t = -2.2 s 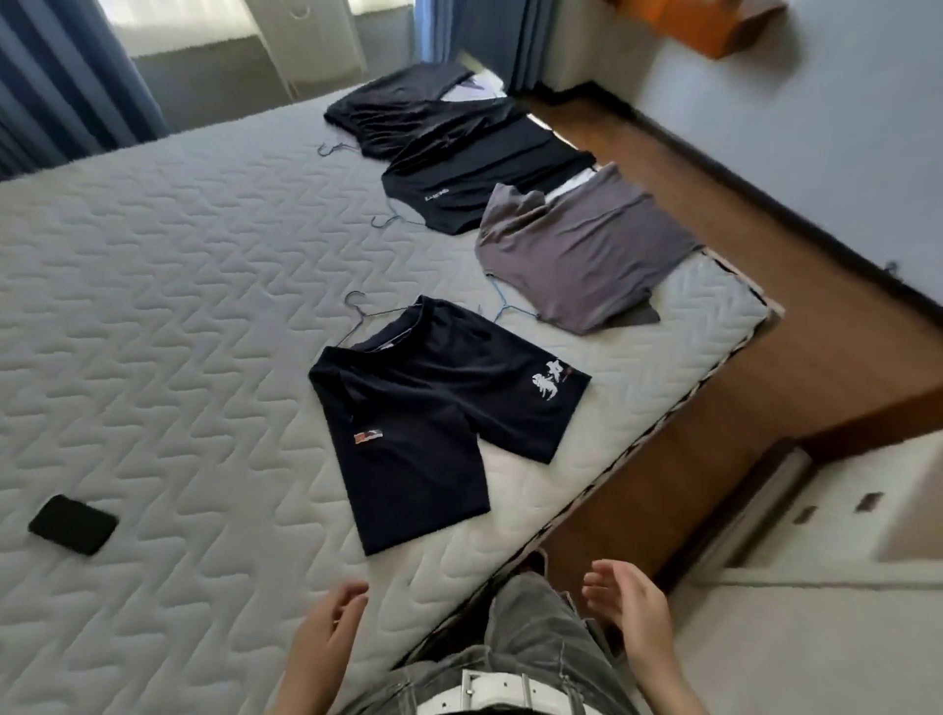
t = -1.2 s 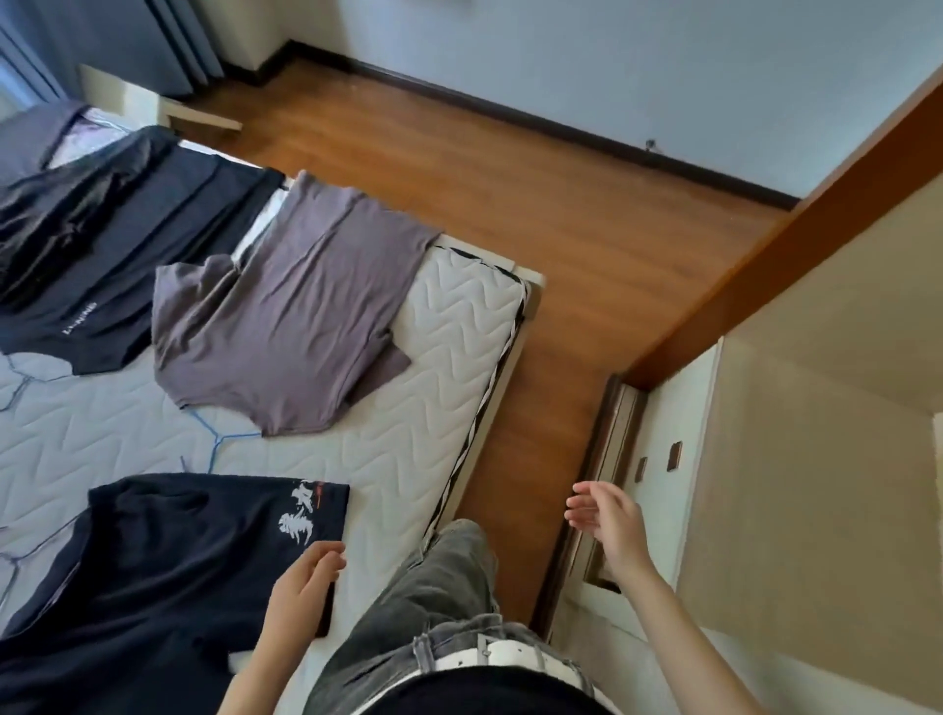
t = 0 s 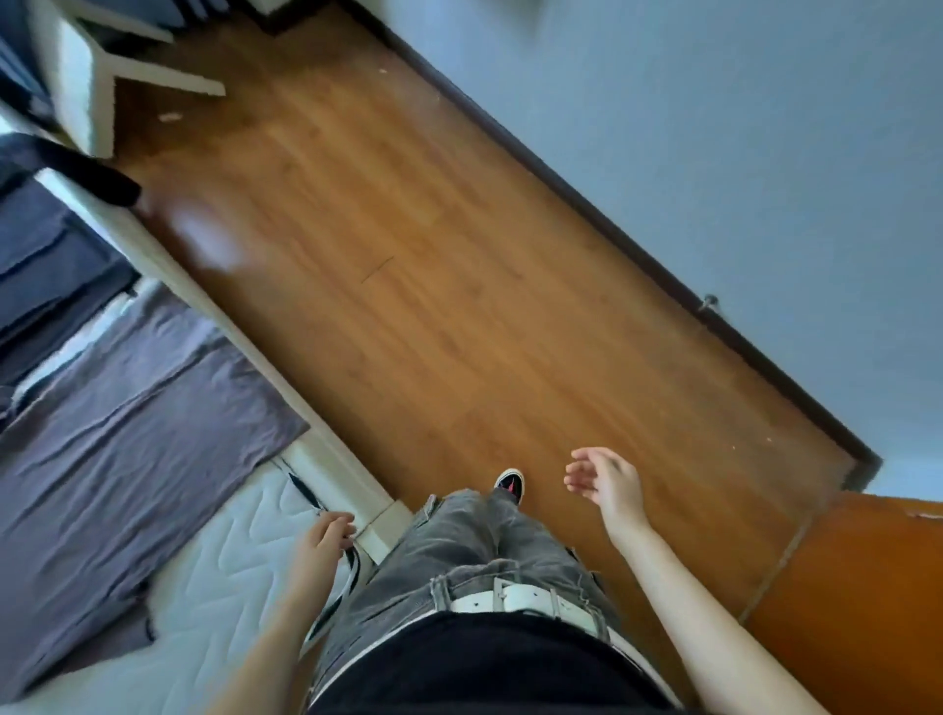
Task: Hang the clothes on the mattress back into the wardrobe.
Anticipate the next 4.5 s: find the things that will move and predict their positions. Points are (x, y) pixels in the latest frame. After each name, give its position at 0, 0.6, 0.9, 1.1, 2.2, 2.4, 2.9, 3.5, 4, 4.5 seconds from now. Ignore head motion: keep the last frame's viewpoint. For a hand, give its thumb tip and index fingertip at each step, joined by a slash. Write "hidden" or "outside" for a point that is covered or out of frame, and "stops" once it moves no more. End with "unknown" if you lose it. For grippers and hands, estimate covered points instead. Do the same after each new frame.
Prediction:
gray-mauve T-shirt on blue hanger: (111, 472) (111, 472) (111, 472) (111, 472) (111, 472) (111, 472) (111, 472) (111, 472) (73, 500) outside
black long-sleeve shirt on blue hanger: (44, 280) (44, 280) (44, 280) (44, 280) (44, 280) (44, 280) (44, 280) (44, 280) outside outside
left hand: (340, 524)/(357, 523) (359, 278)/(375, 275) (306, 196)/(321, 193) (279, 183)/(290, 174) (99, 213)/(91, 200) (73, 242)/(59, 229) outside outside outside outside
right hand: (589, 460)/(573, 464) (573, 208)/(564, 216) (503, 94)/(497, 105) (408, 29)/(404, 39) (23, 46)/(33, 60) outside outside outside outside outside

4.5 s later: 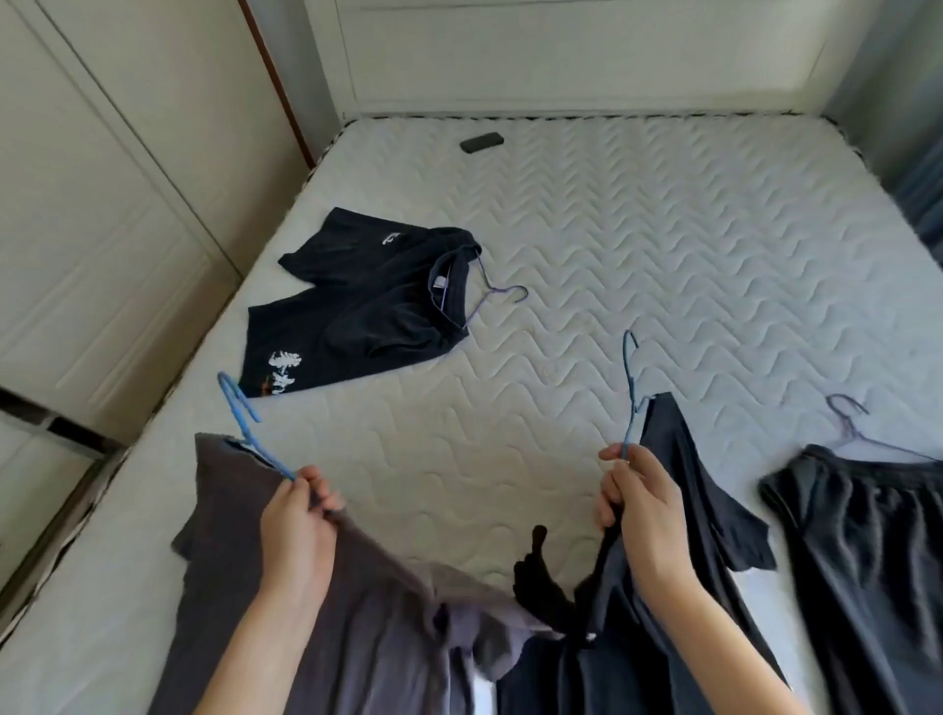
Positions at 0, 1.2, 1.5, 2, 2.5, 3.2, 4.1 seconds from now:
gray-mauve T-shirt on blue hanger: (346, 641) hidden hidden hidden hidden outside outside

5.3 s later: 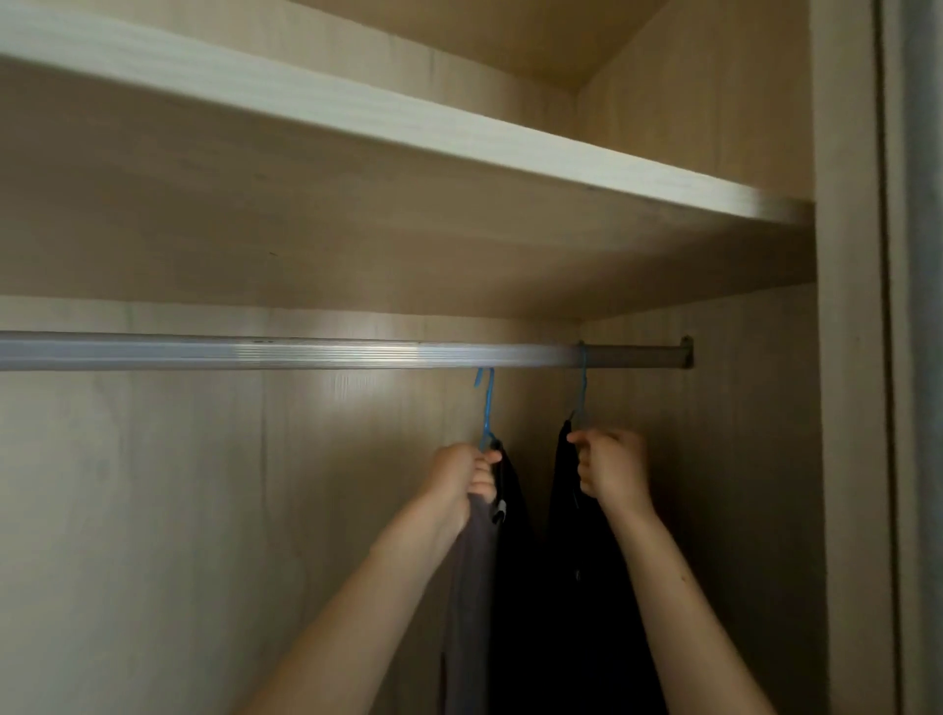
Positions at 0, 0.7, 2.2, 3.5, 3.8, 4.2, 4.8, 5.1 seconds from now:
gray-mauve T-shirt on blue hanger: (483, 619) (501, 612) outside hidden hidden hidden hidden hidden
black long-sleeve shirt on blue hanger: (589, 619) (602, 631) outside hidden hidden hidden hidden hidden
left hand: (475, 463)/(497, 461) (498, 454)/(520, 454) outside outside outside unknown
right hand: (588, 443)/(568, 438) (601, 446)/(580, 441) outside unknown

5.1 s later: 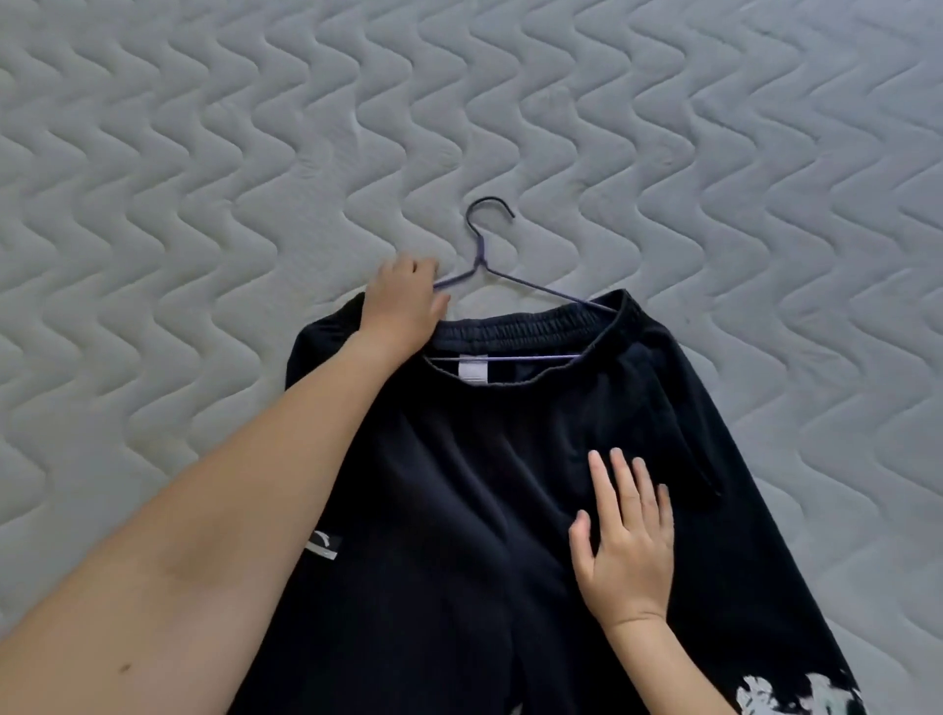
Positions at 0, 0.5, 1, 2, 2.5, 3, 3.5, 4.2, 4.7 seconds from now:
navy shorts on purple hanger: (501, 523) (491, 546) hidden hidden hidden hidden hidden hidden hidden
left hand: (443, 292)/(428, 272) (431, 280)/(434, 296) unknown

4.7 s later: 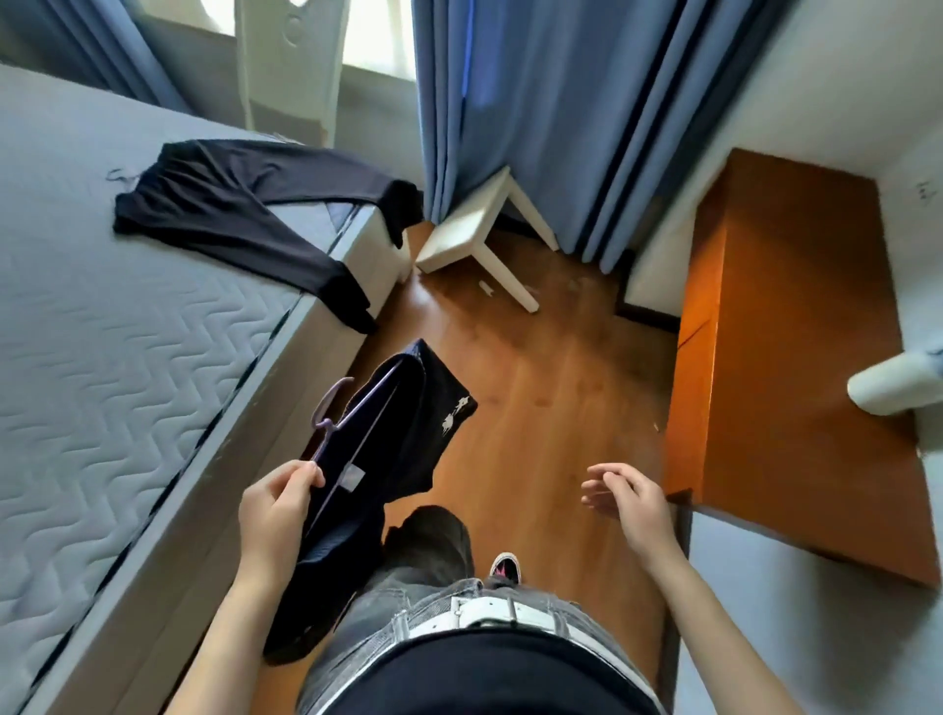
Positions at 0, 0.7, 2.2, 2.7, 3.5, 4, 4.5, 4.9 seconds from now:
navy shorts on purple hanger: (361, 486) (320, 275) (132, 165) (143, 167) (166, 169) (382, 199) (504, 360) (506, 624)
black trousers on purple hanger: (250, 206) (250, 206) (250, 206) (248, 216) (239, 211) (283, 232) (306, 384) (213, 619)
left hand: (312, 471)/(324, 491) (286, 272)/(301, 283) (109, 174)/(115, 170) unknown
right hand: (609, 477)/(587, 479) (462, 203)/(450, 210) (149, 121)/(141, 127) (116, 184)/(116, 181) (169, 128)/(171, 134) (222, 145)/(246, 153) (219, 348)/(253, 322) (47, 709)/(83, 662)

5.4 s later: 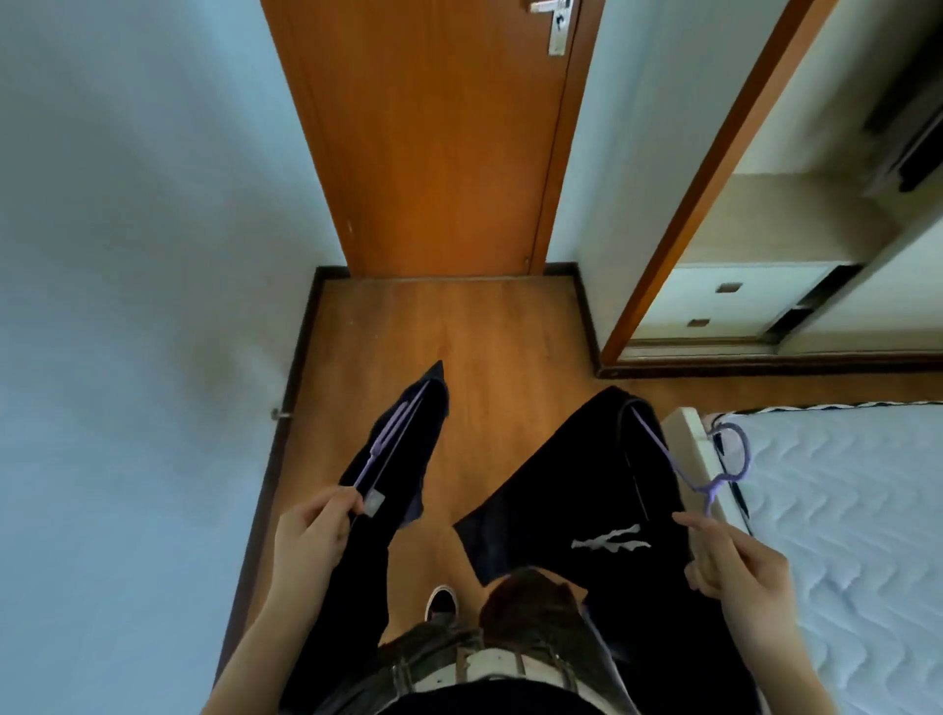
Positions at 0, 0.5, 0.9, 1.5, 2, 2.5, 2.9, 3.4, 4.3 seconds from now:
navy shorts on purple hanger: (376, 516) (493, 290) (596, 207) (753, 148) (857, 129) (892, 22) outside outside outside
black trousers on purple hanger: (626, 560) (657, 366) (720, 275) (823, 203) outside outside outside outside outside
left hand: (357, 498)/(361, 525) (480, 277)/(475, 289) (591, 187)/(577, 202) (747, 135)/(742, 141) (833, 107)/(836, 111) outside outside outside outside
right hand: (707, 525)/(675, 523) (719, 341)/(697, 339) (780, 265)/(763, 269) (896, 196)/(879, 193) outside outside outside outside outside

